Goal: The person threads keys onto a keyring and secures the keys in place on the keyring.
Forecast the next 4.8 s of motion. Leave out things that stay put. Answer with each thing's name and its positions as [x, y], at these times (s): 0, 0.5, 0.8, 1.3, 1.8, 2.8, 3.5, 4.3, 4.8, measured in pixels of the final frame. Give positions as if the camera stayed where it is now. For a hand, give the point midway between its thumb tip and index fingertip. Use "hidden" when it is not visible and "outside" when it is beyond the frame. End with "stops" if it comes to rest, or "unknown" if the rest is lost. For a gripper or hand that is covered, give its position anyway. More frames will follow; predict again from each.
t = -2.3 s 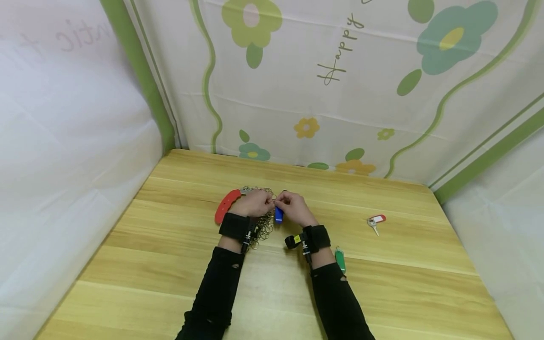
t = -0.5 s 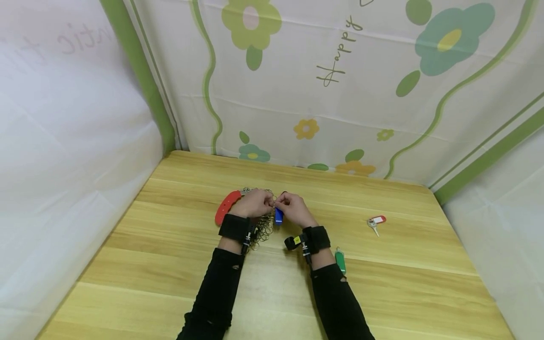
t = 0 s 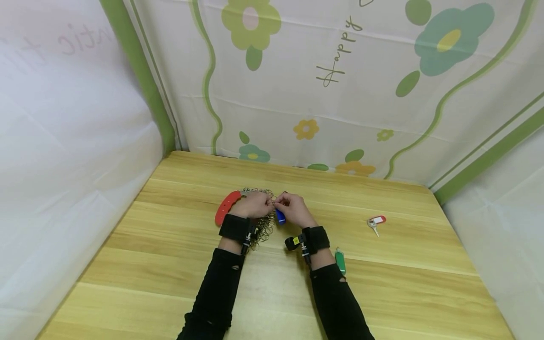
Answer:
right hand: [274, 206] [274, 205] [274, 205] [274, 205] [274, 206] [275, 206] [274, 207] [278, 210] [281, 214]

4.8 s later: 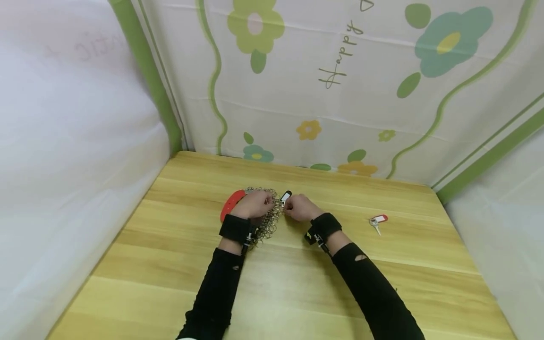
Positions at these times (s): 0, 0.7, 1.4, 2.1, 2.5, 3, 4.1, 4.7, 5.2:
key with red tag: [377, 221] [377, 221] [377, 221] [379, 221] [377, 223] hidden [348, 213] [315, 218] [303, 221]
left hand: [270, 207] [264, 212] [263, 215] [269, 216] [271, 222] [274, 222] [277, 224] [276, 220] [277, 218]
right hand: [284, 213] [286, 214] [331, 216] [381, 219] [380, 222] [372, 224] [349, 212] [315, 212] [295, 212]

